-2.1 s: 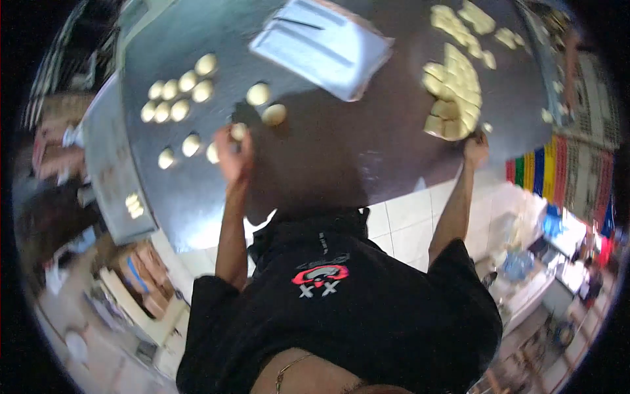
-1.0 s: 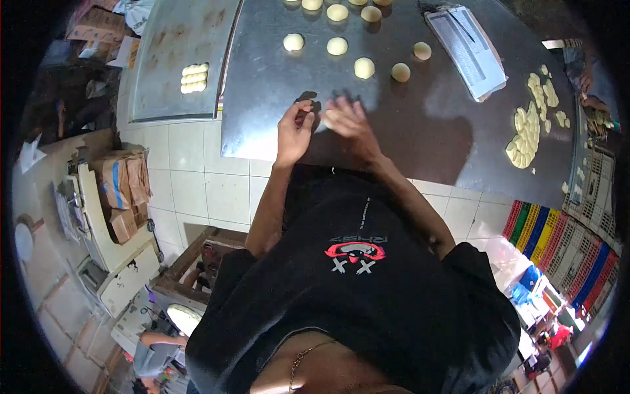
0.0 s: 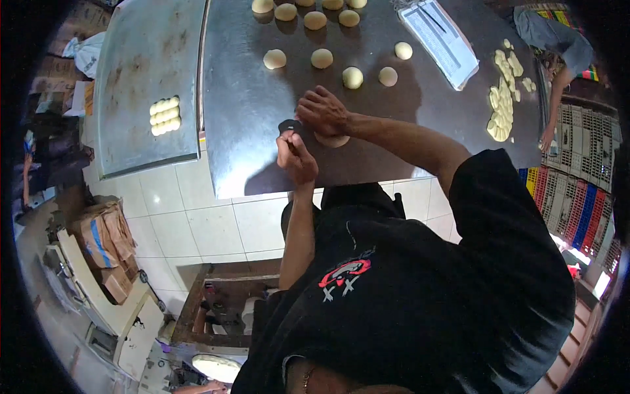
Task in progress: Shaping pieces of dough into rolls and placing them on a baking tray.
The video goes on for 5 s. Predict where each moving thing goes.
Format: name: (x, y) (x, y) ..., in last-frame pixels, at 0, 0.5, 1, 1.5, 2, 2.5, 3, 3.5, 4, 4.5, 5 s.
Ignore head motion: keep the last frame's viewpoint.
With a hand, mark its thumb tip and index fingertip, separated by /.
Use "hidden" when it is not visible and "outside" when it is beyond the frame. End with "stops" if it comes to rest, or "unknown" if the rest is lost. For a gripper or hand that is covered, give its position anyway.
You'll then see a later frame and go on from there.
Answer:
pale dough piece: (333, 139) (334, 140) (331, 133) (332, 117) (330, 134) (316, 160) (104, 144) (111, 149) stops
pale dough piece: (275, 59) (275, 59) (275, 59) (275, 59) (275, 59) (275, 59) (275, 59) (275, 59) (275, 59) (272, 71) (294, 113)
left hand: (292, 136)/(293, 135) (318, 150)/(317, 136) (315, 146)/(313, 135) (313, 114)/(312, 108) (322, 142)/(328, 124) (298, 161)/(292, 138) (160, 193)/(150, 187) (121, 161)/(113, 151) (134, 147)/(121, 132) (218, 105)/(206, 88) (286, 106)/(283, 104)
right hand: (299, 122)/(302, 118) (296, 109)/(302, 106) (341, 124)/(341, 119) (341, 113)/(341, 100) (335, 142)/(331, 117) (334, 158)/(321, 143) (127, 139)/(114, 124) (132, 137)/(121, 134) (161, 112)/(153, 101) (279, 78)/(278, 64) (309, 99)/(311, 93)

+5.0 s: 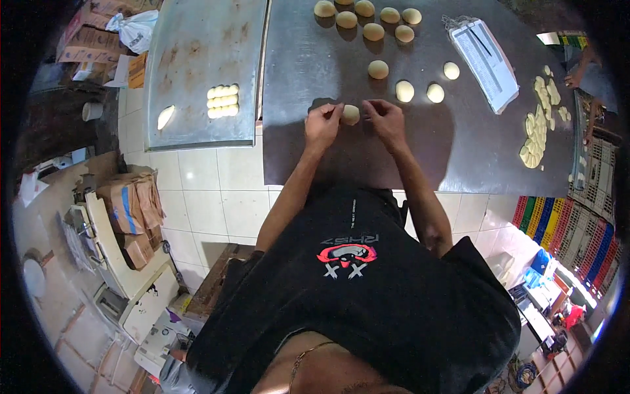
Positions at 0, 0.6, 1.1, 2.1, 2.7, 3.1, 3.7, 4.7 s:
pale dough piece: (349, 115) (352, 119) (354, 124) (346, 101) (346, 104) (347, 104) (343, 140) (166, 76)
left hand: (343, 107)/(340, 105) (329, 107)/(325, 108) (330, 135)/(326, 131) (328, 101)/(319, 95) (333, 108)/(342, 96) (342, 118)/(339, 87) (339, 151)/(341, 125) (161, 118)/(155, 109)
right hand: (365, 105)/(367, 99) (348, 85)/(353, 84) (301, 113)/(305, 108) (361, 97)/(363, 95) (354, 107)/(345, 94) (348, 112)/(343, 87) (356, 144)/(347, 127) (187, 72)/(176, 62)

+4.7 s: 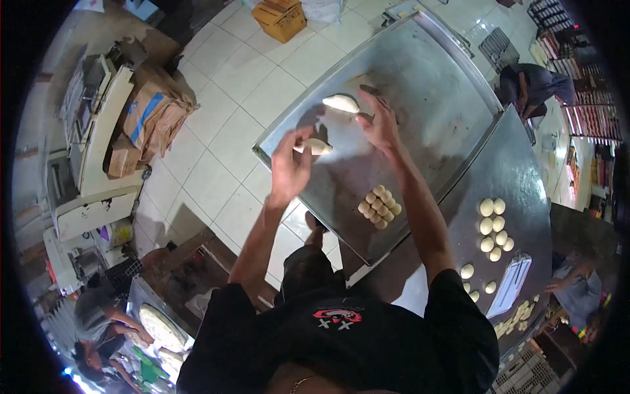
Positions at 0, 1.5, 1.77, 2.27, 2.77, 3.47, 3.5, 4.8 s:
pale dough piece: (466, 288) (456, 279) (435, 297) (427, 295) (428, 301) (431, 298) (430, 297) hidden
left hand: (307, 146)/(310, 130) (412, 274)/(422, 260) (421, 289)/(427, 278) (432, 285)/(424, 276) (414, 289)/(411, 286) (411, 298)/(422, 291) (411, 297)/(423, 290) (409, 303)/(422, 298)
right hand: (357, 115)/(359, 94) (450, 280)/(462, 273) (423, 298)/(432, 292) (435, 285)/(435, 287) (435, 270)/(438, 272) (440, 267)/(442, 265) (444, 269)/(446, 266) (410, 308)/(425, 298)

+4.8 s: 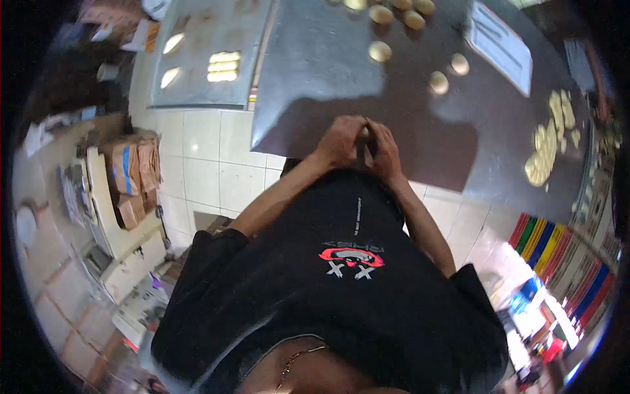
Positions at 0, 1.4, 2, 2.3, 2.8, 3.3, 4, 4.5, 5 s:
pale dough piece: hidden (189, 13) (199, 5) (194, 7) (185, 11) stops
pale dough piece: (380, 51) (380, 51) (380, 51) (373, 54) (367, 76) (360, 98) (361, 103) (364, 101) (361, 83)
left hand: (356, 136)/(367, 121) (185, 24)/(185, 15) (198, 16)/(197, 3) (202, 11)/(202, 7) (316, 97)/(324, 92) (359, 87)/(347, 88) (330, 84)/(331, 87) (350, 101)/(355, 88) (348, 77)/(342, 72)
right hand: (367, 143)/(369, 118) (206, 9)/(202, 3) (214, 4)/outside (358, 44)/(376, 41) (368, 92)/(355, 80) (371, 91)/(376, 94) (327, 81)/(328, 77) (360, 64)/(362, 62) (378, 89)/(380, 84)

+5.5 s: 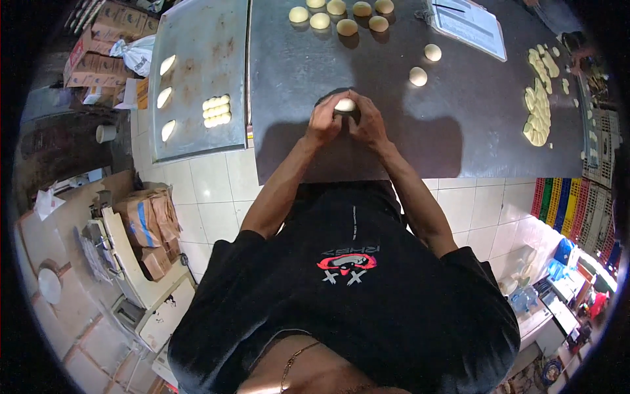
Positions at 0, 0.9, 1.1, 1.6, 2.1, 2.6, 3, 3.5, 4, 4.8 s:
pale dough piece: (345, 105) (207, 52) (157, 40) (167, 45) stops
pale dough piece: (418, 76) (418, 76) (418, 76) (418, 76) (418, 76) (416, 76) (350, 116) (350, 114) (357, 126) (349, 108)
left hand: (337, 112)/(347, 92) (215, 130)/(210, 118) (173, 95)/(170, 86) (168, 57)/(169, 47) (182, 51)/(176, 39) (277, 85)/(268, 66) (336, 117)/(336, 112) (335, 104)/(327, 106) (324, 118)/(324, 122) (339, 112)/(335, 105)
right hand: (350, 115)/(351, 91) (229, 56)/(228, 52) (173, 40)/(169, 32) (183, 37)/(178, 37) (213, 37)/(209, 24) (414, 81)/(426, 79) (360, 126)/(355, 112) (360, 95)/(367, 97) (317, 114)/(313, 107) (362, 110)/(364, 101)

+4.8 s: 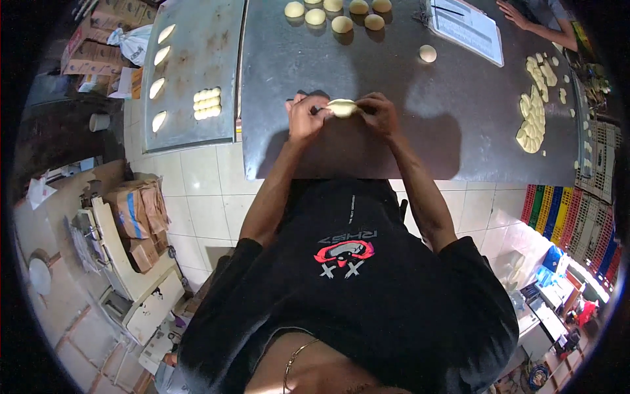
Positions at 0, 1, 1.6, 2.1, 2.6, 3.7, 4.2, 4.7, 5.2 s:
pale dough piece: (342, 107) hidden (230, 54) (171, 15) (179, 11) (164, 17) stops
pale dough piece: (374, 22) (374, 22) (374, 22) (374, 22) (374, 22) (374, 22) (364, 23) (353, 57) (339, 103)
left hand: (331, 112)/(327, 104) (333, 155)/(342, 138) (214, 118)/(210, 105) (159, 28)/(156, 20) (176, 18)/(178, 10) (180, 62)/(175, 48) (255, 89)/(242, 68) (323, 112)/(322, 107) (332, 94)/(321, 98)
right hand: (354, 110)/(357, 101) (351, 152)/(345, 133) (257, 57)/(256, 55) (178, 13)/(172, 8) (192, 6)/(184, 4) (333, 76)/(335, 66) (373, 28)/(389, 21) (345, 113)/(337, 101) (352, 90)/(361, 93)

